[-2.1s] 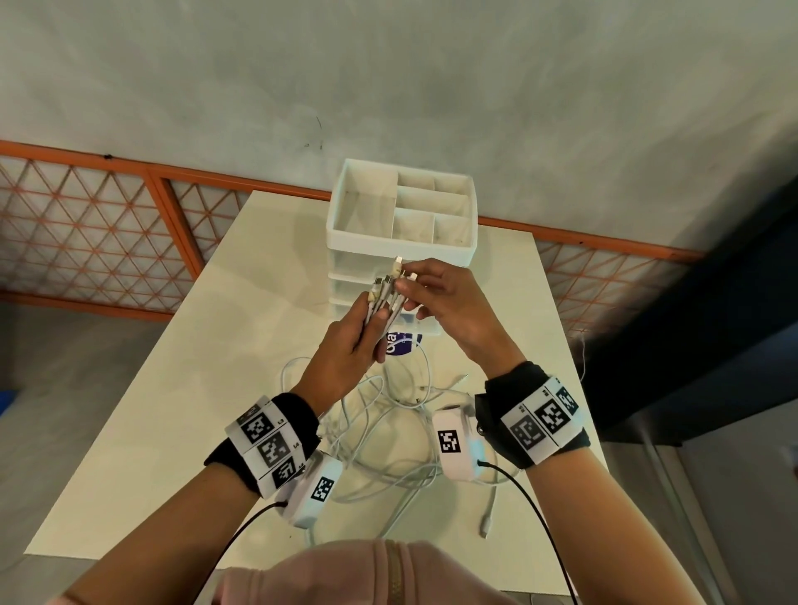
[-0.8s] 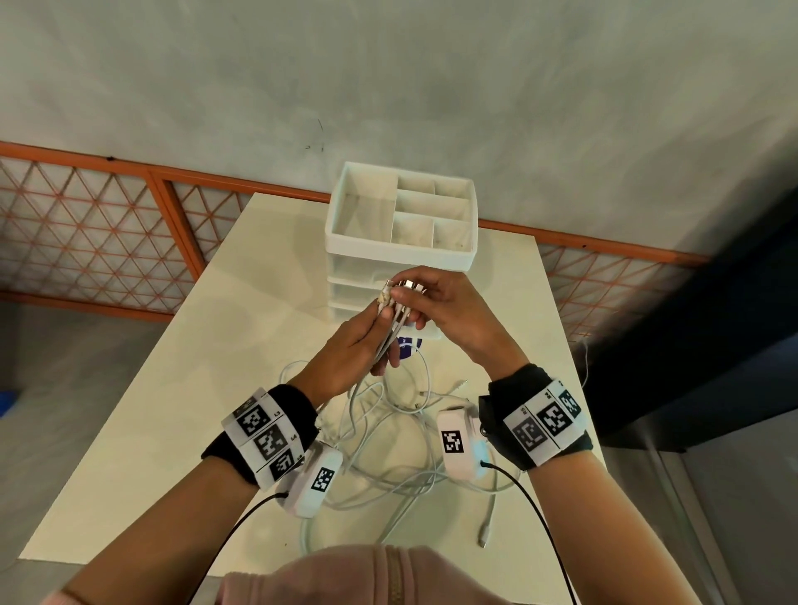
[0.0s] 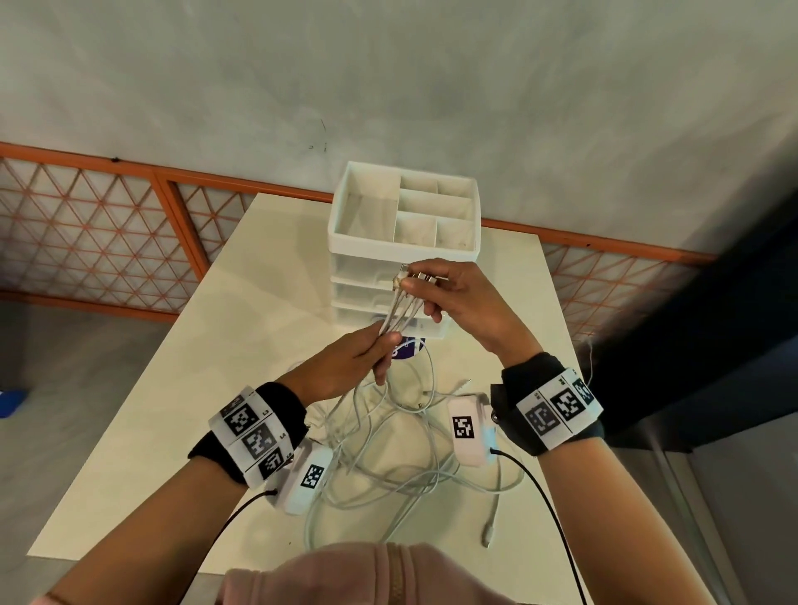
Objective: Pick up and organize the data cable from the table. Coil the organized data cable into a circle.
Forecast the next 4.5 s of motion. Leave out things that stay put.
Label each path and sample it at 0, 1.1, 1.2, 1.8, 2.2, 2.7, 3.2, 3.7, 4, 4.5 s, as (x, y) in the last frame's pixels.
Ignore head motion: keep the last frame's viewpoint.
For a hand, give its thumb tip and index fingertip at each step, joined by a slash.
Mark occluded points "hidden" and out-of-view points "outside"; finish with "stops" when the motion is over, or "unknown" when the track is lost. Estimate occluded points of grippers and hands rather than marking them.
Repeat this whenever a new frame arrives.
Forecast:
bundle of white data cables: (389, 422) (401, 375) (410, 347) (415, 329) (402, 353) (396, 309) (399, 280) (407, 268) (392, 248) (399, 319)
left hand: (399, 332)/(395, 358) (356, 287)/(352, 292) (339, 265)/(338, 267) (319, 320)/(302, 320) (366, 317)/(370, 315) (340, 226)/(319, 242) (324, 177)/(306, 203) (341, 168)/(325, 194) (301, 211)/(295, 225) (393, 259)/(377, 283)
right hand: (407, 279)/(401, 271) (380, 335)/(397, 333) (386, 354)/(408, 357) (422, 309)/(438, 334) (373, 313)/(386, 350) (429, 306)/(429, 307) (415, 317)/(396, 343) (384, 330)/(399, 359) (433, 327)/(456, 353) (459, 295)/(468, 335)

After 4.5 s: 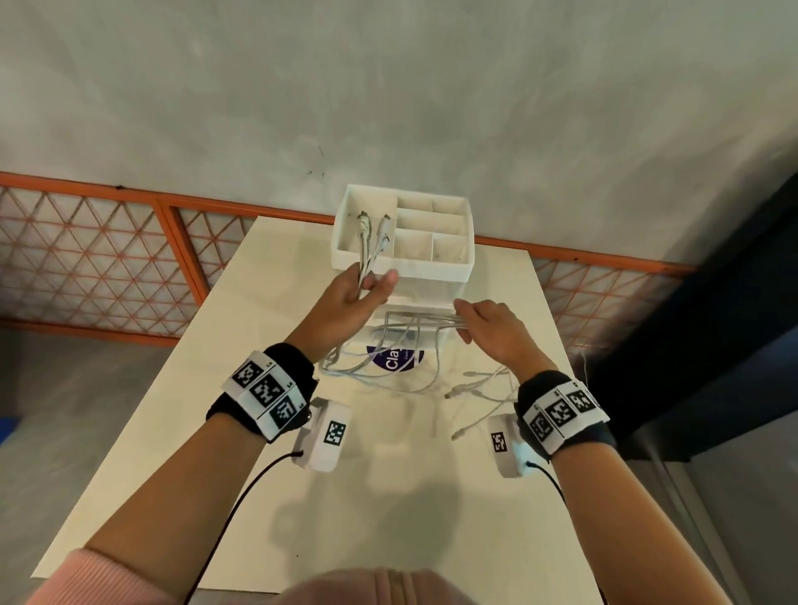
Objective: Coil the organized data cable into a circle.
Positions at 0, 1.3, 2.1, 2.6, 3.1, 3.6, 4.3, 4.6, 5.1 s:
bundle of white data cables: (401, 327) (390, 355) (402, 373) (397, 373) (407, 384) (409, 361) (397, 367) stops
left hand: (395, 270)/(381, 293) (354, 264)/(369, 278) (412, 298)/(421, 319) (359, 281)/(379, 301) (388, 303)/(381, 359) (368, 282)/(363, 324) (409, 316)/(411, 341) (427, 332)/(413, 355) (436, 325)/(432, 352)
right hand: (457, 304)/(467, 341) (394, 318)/(405, 367) (410, 279)/(403, 256) (396, 326)/(398, 351) (392, 303)/(411, 343) (428, 296)/(427, 327) (411, 303)/(400, 315) (406, 270)/(410, 310) (406, 273)/(426, 299)

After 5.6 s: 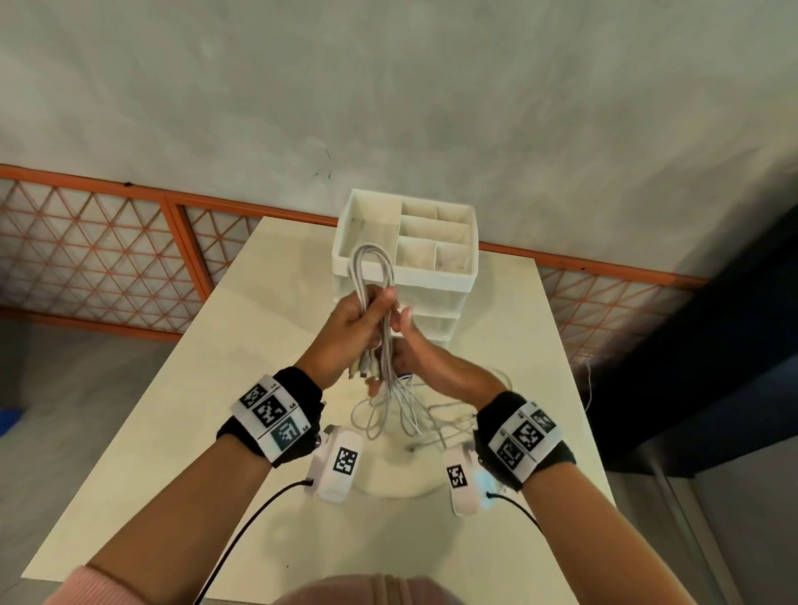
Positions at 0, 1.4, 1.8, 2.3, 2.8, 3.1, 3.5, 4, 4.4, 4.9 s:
bundle of white data cables: (384, 355) (363, 341) (379, 339) (400, 336) (409, 341) (419, 350) (435, 358) (424, 342) (397, 319) (394, 330)
left hand: (392, 290)/(396, 316) (370, 255)/(346, 283) (397, 284)/(379, 313) (411, 289)/(430, 334) (425, 307)/(414, 344) (410, 292)/(419, 366) (451, 345)/(434, 382) (429, 335)/(409, 358) (405, 304)/(382, 330) (408, 294)/(423, 312)
right hand: (397, 307)/(361, 339) (403, 349)/(402, 359) (416, 347)/(394, 344) (408, 329)/(413, 315) (425, 327)/(448, 346) (421, 297)/(432, 303) (423, 281)/(436, 264) (429, 272)/(463, 323) (440, 295)/(429, 320) (419, 286)/(392, 282)

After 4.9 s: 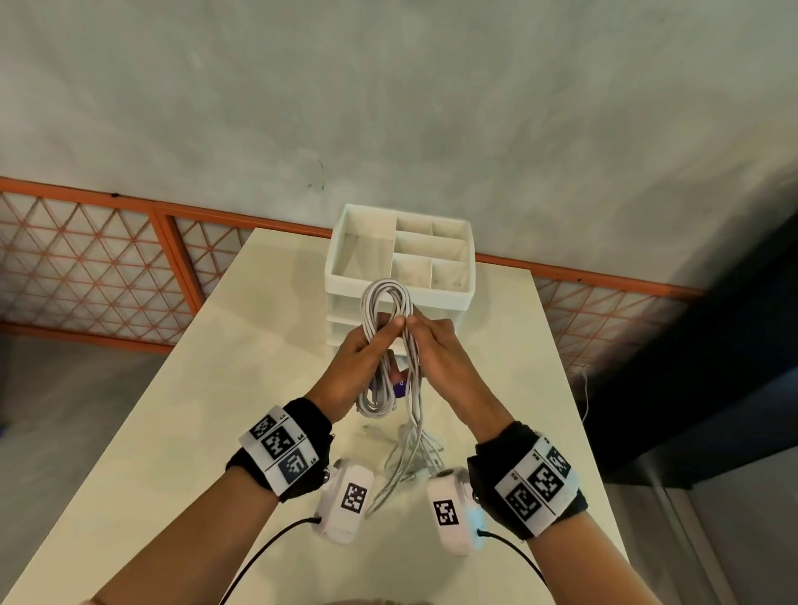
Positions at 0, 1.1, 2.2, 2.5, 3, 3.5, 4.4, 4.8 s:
bundle of white data cables: (389, 355) (355, 339) (336, 340) (354, 337) (387, 346) (392, 361) (406, 397) (402, 402)
left hand: (404, 319)/(419, 337) (358, 290)/(374, 307) (310, 276)/(322, 298) (355, 279)/(360, 307) (409, 309)/(419, 347) (420, 332)/(409, 376) (409, 340)/(412, 427) (418, 378)/(414, 420)
right hand: (415, 310)/(386, 304) (375, 346)/(354, 324) (402, 393)/(376, 366) (408, 364)/(399, 353) (402, 360)/(412, 309) (395, 385)/(427, 336) (411, 331)/(425, 301) (409, 325)/(434, 328)

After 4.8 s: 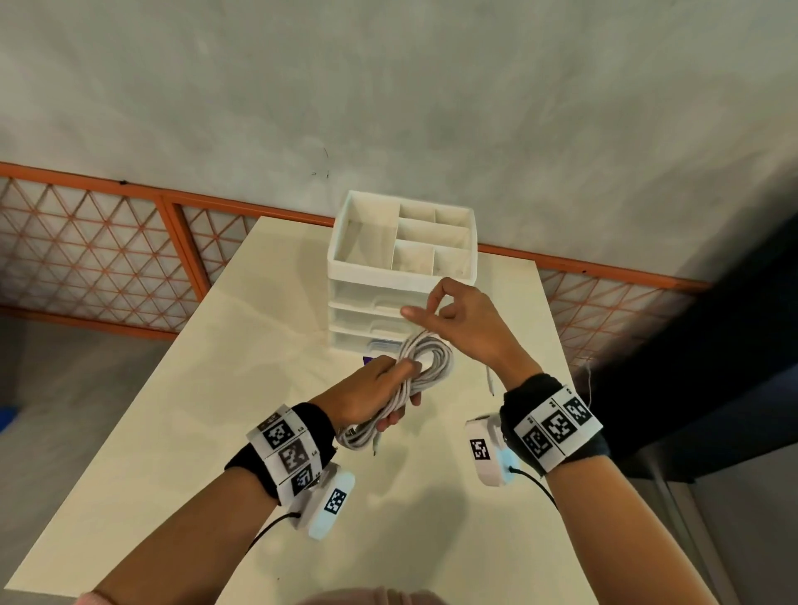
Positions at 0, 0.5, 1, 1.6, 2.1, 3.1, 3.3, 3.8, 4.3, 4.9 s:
bundle of white data cables: (401, 384) (385, 363) (381, 354) (388, 348) (386, 336) (388, 348) (382, 347) (379, 368) (389, 390) (396, 391)
left hand: (417, 361)/(413, 402) (397, 337)/(395, 372) (391, 320)/(402, 360) (392, 316)/(399, 321) (383, 305)/(401, 303) (407, 335)/(415, 329) (388, 307)/(385, 274) (364, 277)/(355, 317) (381, 316)/(365, 336) (388, 326)/(376, 341)
right hand: (409, 308)/(434, 312) (432, 312)/(437, 319) (408, 325)/(413, 321) (408, 332)/(411, 311) (370, 350)/(398, 299) (373, 375)/(375, 371) (367, 379)/(376, 377) (354, 381)/(364, 378) (369, 382)/(365, 402) (377, 376)/(380, 396)

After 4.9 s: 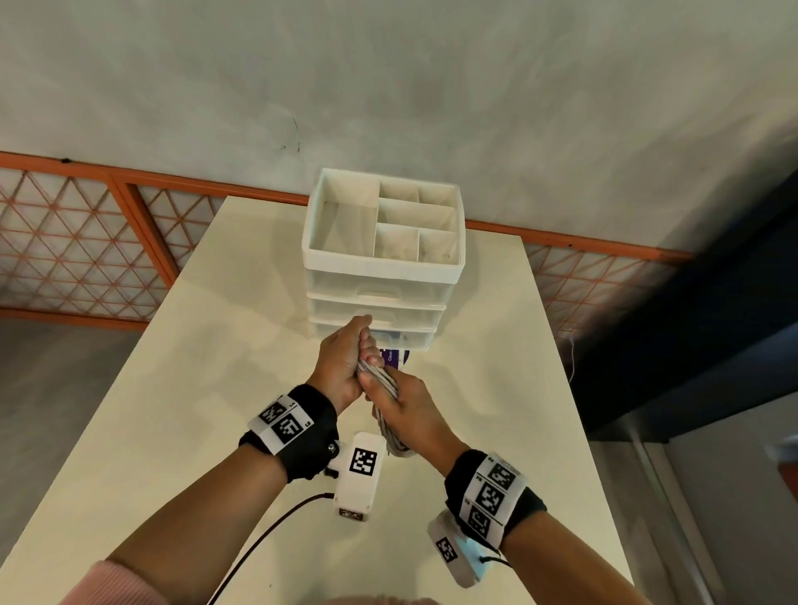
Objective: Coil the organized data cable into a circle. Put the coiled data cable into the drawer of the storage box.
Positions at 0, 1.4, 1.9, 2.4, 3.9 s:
bundle of white data cables: (384, 389) (435, 374) (400, 333) (385, 330) (390, 320)
clear plastic drawer: (377, 316) (375, 313) (364, 345) (350, 344) (371, 329)
left hand: (372, 319)/(360, 338) (366, 302)/(381, 315) (365, 354)/(381, 366) (362, 359)/(379, 369) (365, 344)/(382, 356)
right hand: (363, 376)/(367, 396) (420, 357)/(423, 385) (378, 323)/(391, 344) (358, 318)/(374, 340) (445, 374)/(449, 358)

